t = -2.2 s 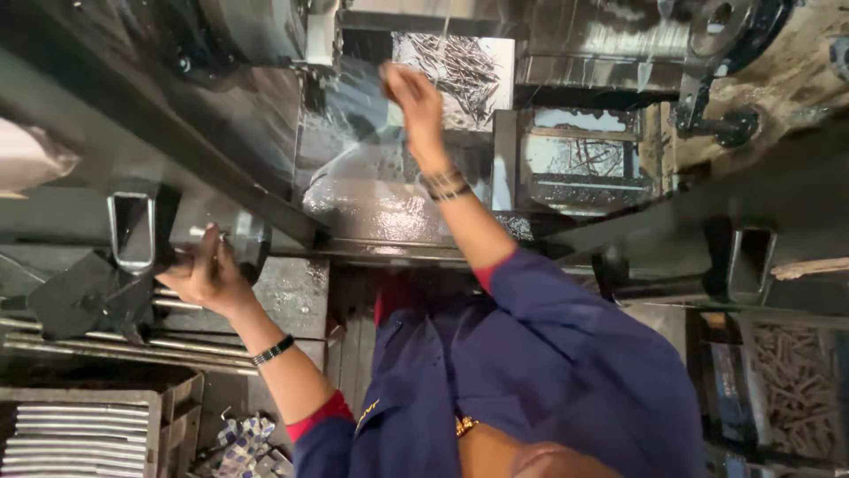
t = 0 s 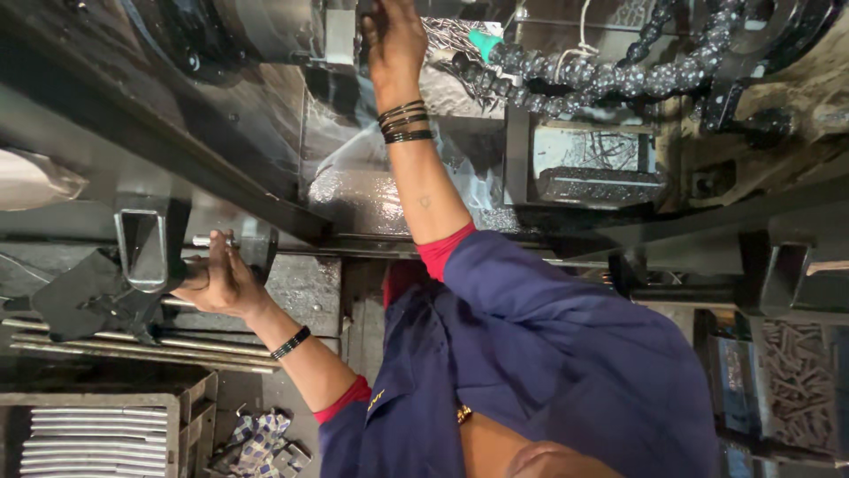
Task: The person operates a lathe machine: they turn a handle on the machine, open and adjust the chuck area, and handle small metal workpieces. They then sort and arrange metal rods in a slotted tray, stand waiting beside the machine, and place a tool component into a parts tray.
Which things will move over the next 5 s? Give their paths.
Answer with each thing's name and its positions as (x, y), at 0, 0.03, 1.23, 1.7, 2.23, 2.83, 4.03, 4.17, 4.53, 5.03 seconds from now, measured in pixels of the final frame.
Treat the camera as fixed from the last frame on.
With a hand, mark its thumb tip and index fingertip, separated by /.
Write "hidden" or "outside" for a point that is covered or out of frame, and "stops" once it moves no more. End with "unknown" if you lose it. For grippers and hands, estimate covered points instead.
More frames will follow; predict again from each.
dark sliding machine door with handle: (126, 166) (126, 166) (205, 155) (379, 184) (490, 181) (508, 188) (508, 188) (508, 188) (508, 188) hidden
small hollow metal workpiece: (212, 242) (211, 241) (310, 234) (425, 240) (500, 232) (475, 262) (451, 426) (458, 434) (467, 441) (478, 435)
air blow gun with thin nozzle: hidden hidden outside outside outside (750, 393) outside outside outside (755, 440)
left hand: (226, 233)/(213, 232) (227, 233)/(212, 233) (325, 239)/(303, 226) (432, 253)/(433, 231) (507, 242)/(510, 223) (478, 267)/(480, 249) (456, 419)/(448, 398) (452, 427)/(455, 403) (472, 440)/(466, 415) (494, 440)/(475, 413)

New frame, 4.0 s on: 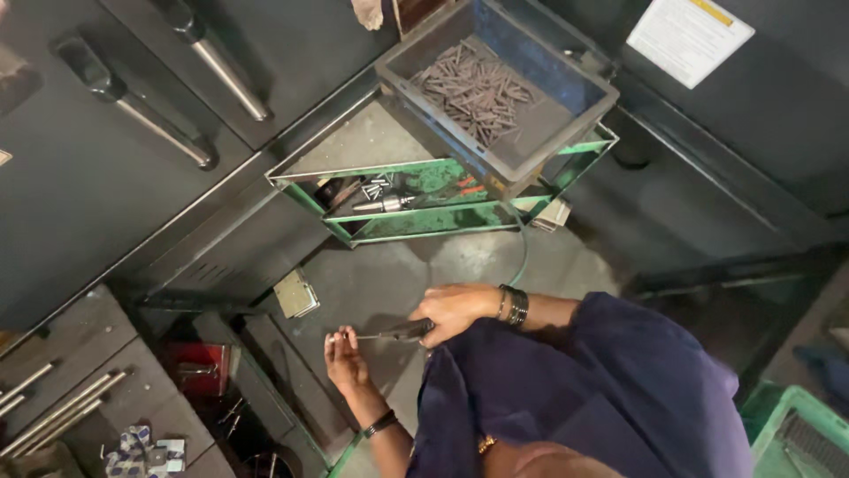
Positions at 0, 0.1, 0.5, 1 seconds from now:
small hollow metal workpiece: (340, 336) (343, 335) (351, 332) (380, 329)
air blow gun with thin nozzle: (405, 332) (407, 326) (416, 302) (479, 135)
left hand: (333, 326)/(322, 319) (328, 331)/(322, 315) (347, 325)/(340, 317) (386, 318)/(370, 317)
right hand: (429, 345)/(426, 329) (432, 342)/(425, 325) (440, 311)/(424, 291) (460, 113)/(509, 79)

